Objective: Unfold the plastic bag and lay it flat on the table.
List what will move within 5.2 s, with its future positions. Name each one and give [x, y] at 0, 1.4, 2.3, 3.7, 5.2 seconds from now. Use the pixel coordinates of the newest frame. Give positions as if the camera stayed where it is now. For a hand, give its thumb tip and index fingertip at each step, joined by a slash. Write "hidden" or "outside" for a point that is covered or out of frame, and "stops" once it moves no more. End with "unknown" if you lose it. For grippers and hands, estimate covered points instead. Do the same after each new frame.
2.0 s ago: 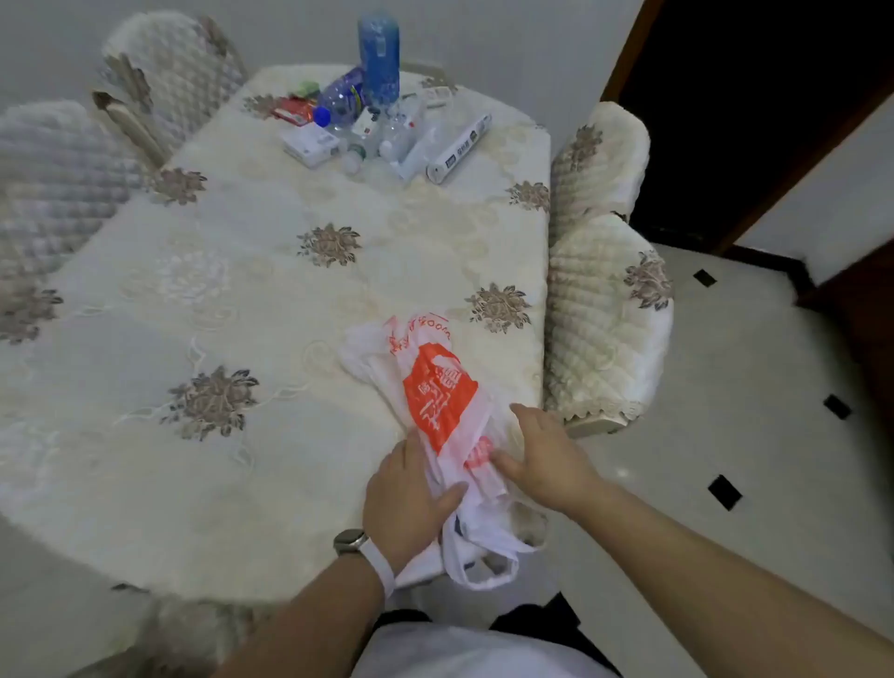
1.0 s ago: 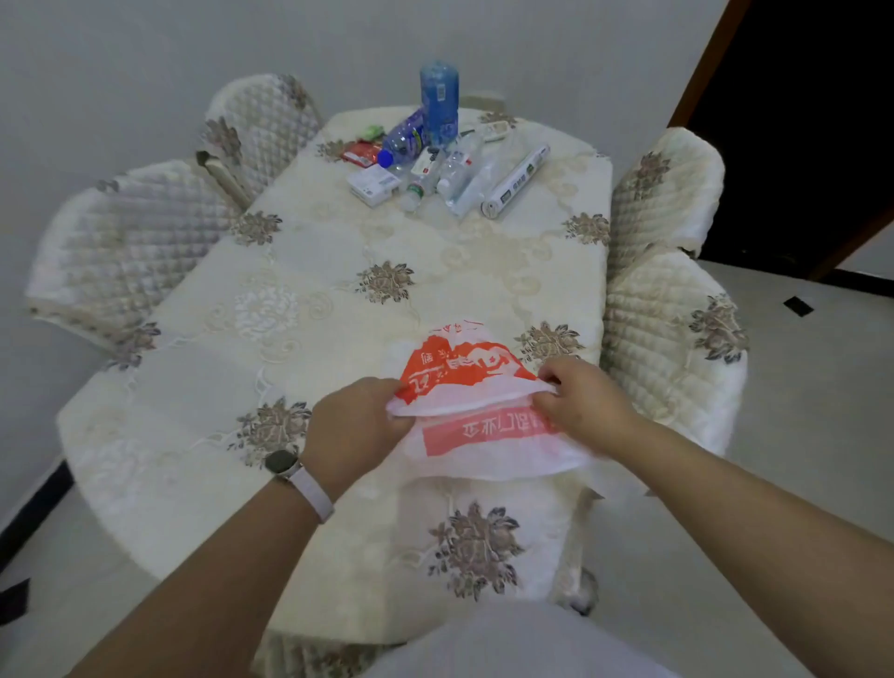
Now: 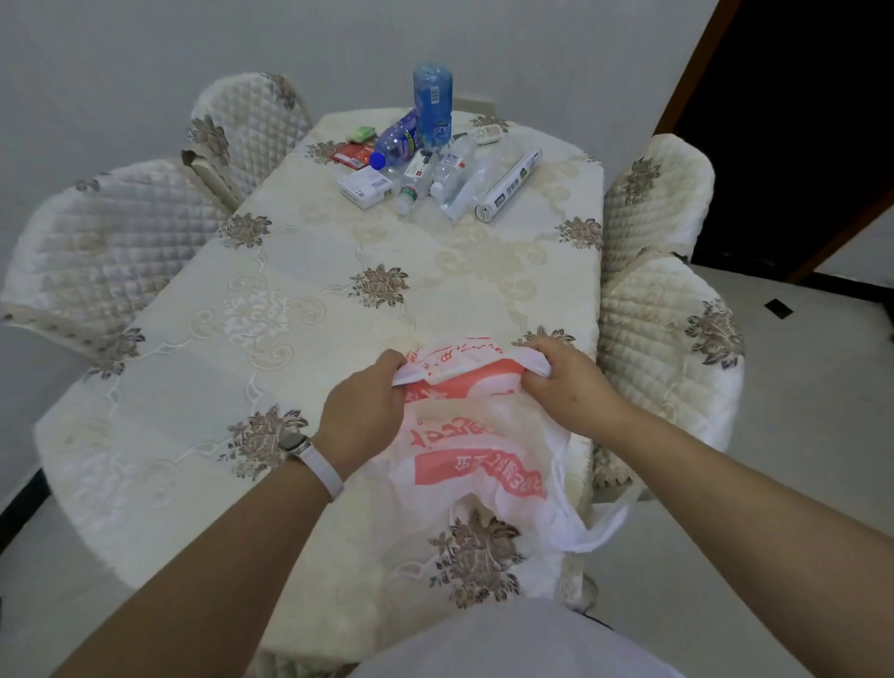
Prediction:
white plastic bag with red print: [475, 426] [473, 455] [452, 448] [446, 313] [446, 313]
left hand: [403, 374]/[403, 367] [463, 502]/[453, 460] [433, 578]/[413, 588] [526, 510]/[532, 452] outside
right hand: [523, 375]/[517, 363] [540, 404]/[545, 388] [464, 316]/[470, 317] [616, 493]/[613, 424] outside

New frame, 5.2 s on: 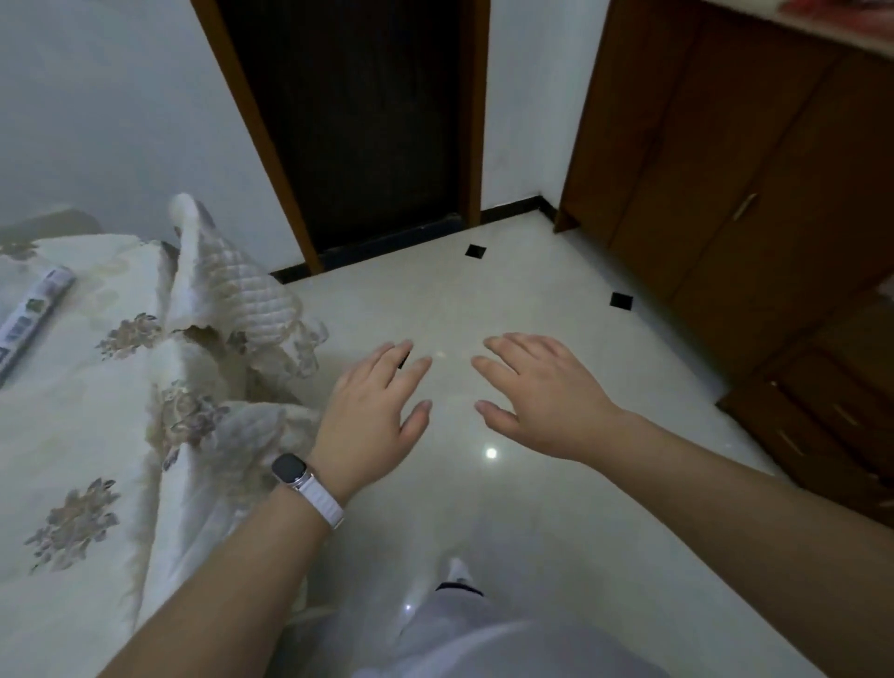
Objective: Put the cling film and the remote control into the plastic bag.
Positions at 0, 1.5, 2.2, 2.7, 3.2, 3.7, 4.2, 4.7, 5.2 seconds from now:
cling film roll with printed label: [25, 322] [25, 322] [25, 322] [25, 322] [25, 322] [25, 322] [25, 322] [23, 322] [49, 334]
left hand: [425, 402]/[422, 362] [373, 159]/[359, 145] [234, 129]/[217, 119] [178, 114]/[153, 109] [99, 159]/[70, 163] [16, 203]/outside [8, 245]/outside [19, 277]/[35, 291] [36, 291]/[59, 308]
right hand: [485, 404]/[486, 365] [405, 127]/[397, 127] [260, 102]/[250, 101] [187, 80]/[171, 86] [98, 115]/[79, 123] [13, 164]/outside outside outside outside

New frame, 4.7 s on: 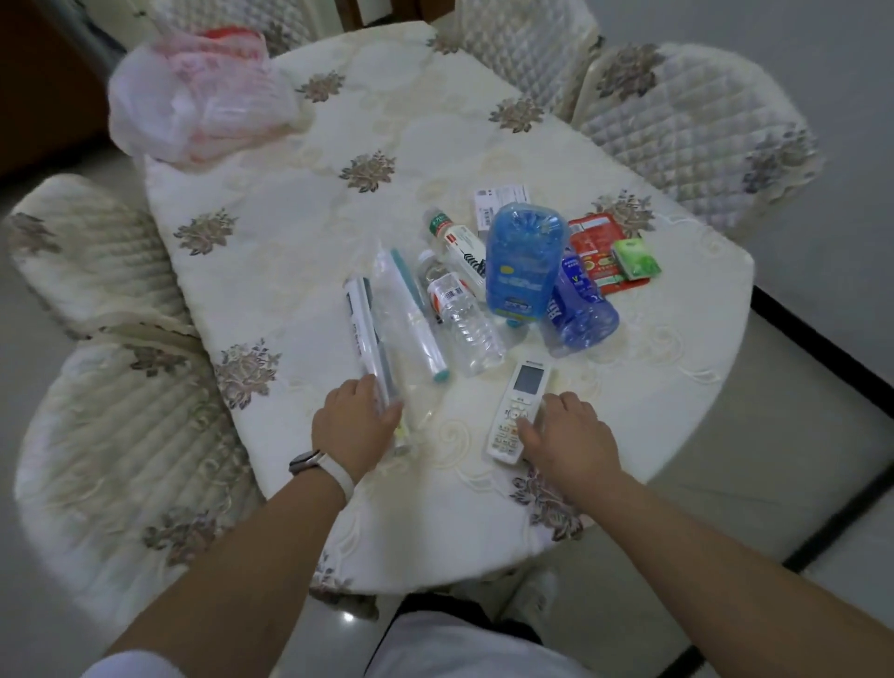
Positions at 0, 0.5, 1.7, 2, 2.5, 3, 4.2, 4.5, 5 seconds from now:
cling film roll with printed label: [374, 356] [376, 370] [305, 486] [173, 605] outside outside outside outside outside
white remote control: [517, 411] [516, 405] [462, 439] [315, 534] outside outside outside outside outside
left hand: [398, 401]/[374, 392] [404, 406]/[375, 399] [385, 548]/[344, 535] outside/[185, 671] outside outside outside outside outside
right hand: [522, 417]/[547, 412] [497, 427]/[532, 402] [466, 488]/[473, 456] [302, 605]/[306, 554] outside outside outside outside outside

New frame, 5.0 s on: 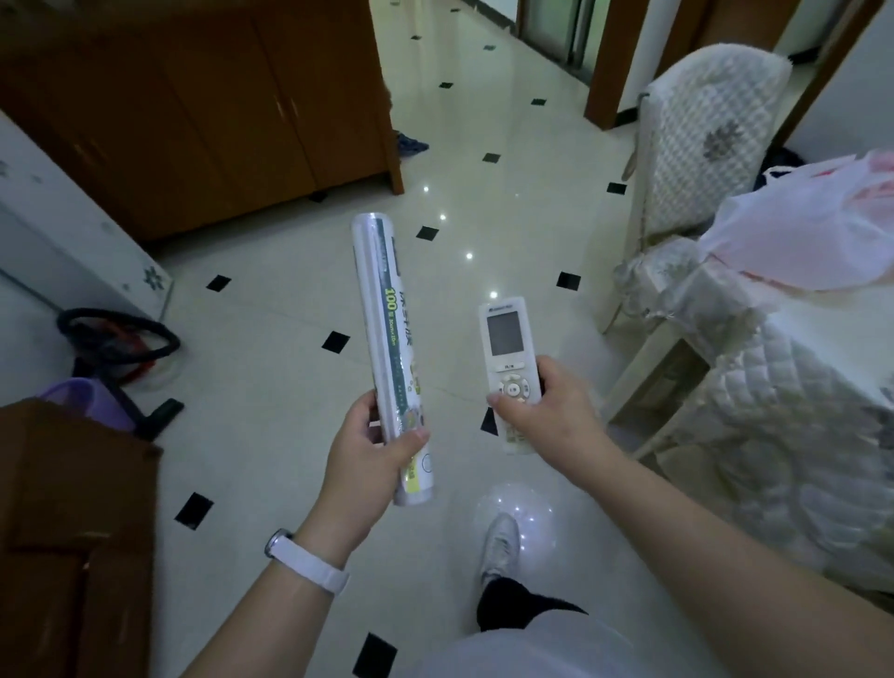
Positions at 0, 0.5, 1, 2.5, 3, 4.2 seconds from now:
cling film roll with printed label: [391, 356] [446, 185] [484, 97] [804, 128] [804, 149] [843, 247]
white remote control: [511, 369] [526, 201] [539, 105] [756, 175] [758, 199] [851, 231]
left hand: [427, 432]/[406, 395] [457, 244]/[446, 208] [471, 132]/[472, 103] [760, 114]/[786, 116] [750, 126]/[787, 114] [839, 208]/[847, 217]
right hand: [493, 394]/[509, 382] [512, 213]/[524, 203] [517, 107]/[528, 99] [747, 150]/[763, 164] [757, 170]/[763, 185] [865, 195]/[872, 208]

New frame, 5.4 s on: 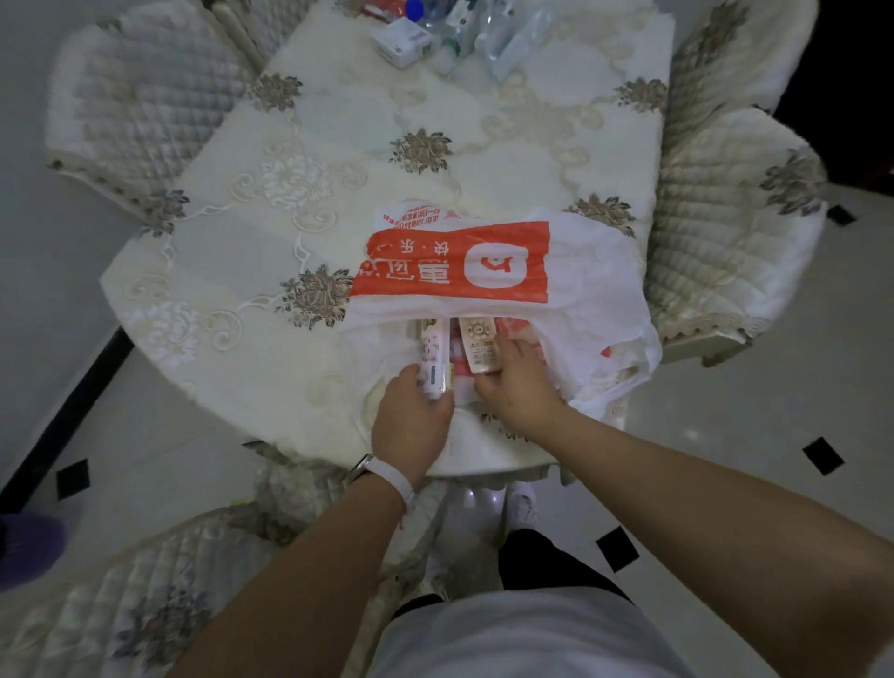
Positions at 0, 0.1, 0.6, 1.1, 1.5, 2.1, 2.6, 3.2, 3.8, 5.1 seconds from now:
left hand: [452, 388]/[427, 369] [443, 398]/[424, 369] [511, 446]/[514, 395] [854, 474]/[861, 413] outside outside outside outside outside outside
right hand: [476, 372]/[489, 338] [487, 389]/[491, 356] [598, 425]/[601, 387] outside outside outside outside outside outside outside

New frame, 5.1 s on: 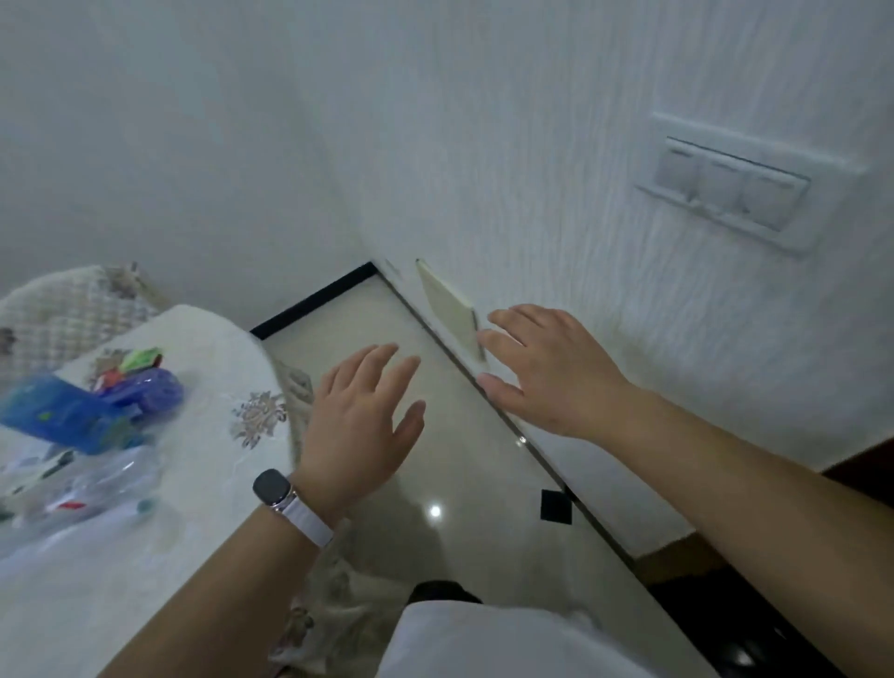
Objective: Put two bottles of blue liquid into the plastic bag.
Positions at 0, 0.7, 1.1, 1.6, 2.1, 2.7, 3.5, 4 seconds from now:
wide light-blue liquid bottle: [67, 414] [67, 414] [67, 414] [67, 414] [67, 414] [57, 406] [28, 427] [56, 421]
dark-blue drink bottle with blue cap: [143, 396] [143, 396] [143, 396] [143, 396] [143, 396] [161, 400] [126, 419] [96, 403]
left hand: [417, 404]/[407, 362] [258, 310]/[248, 299] [200, 316]/[184, 309] [132, 332]/[107, 347] [103, 398]/[63, 432] [90, 407]/[24, 417] [52, 402]/[17, 441] [77, 399]/[46, 430]
right hand: [487, 375]/[494, 342] [293, 276]/[298, 265] [227, 278]/[231, 274] [170, 276]/[166, 285] [129, 340]/[120, 345] [112, 398]/[112, 390] [107, 410]/[106, 403] [92, 377]/[65, 380]

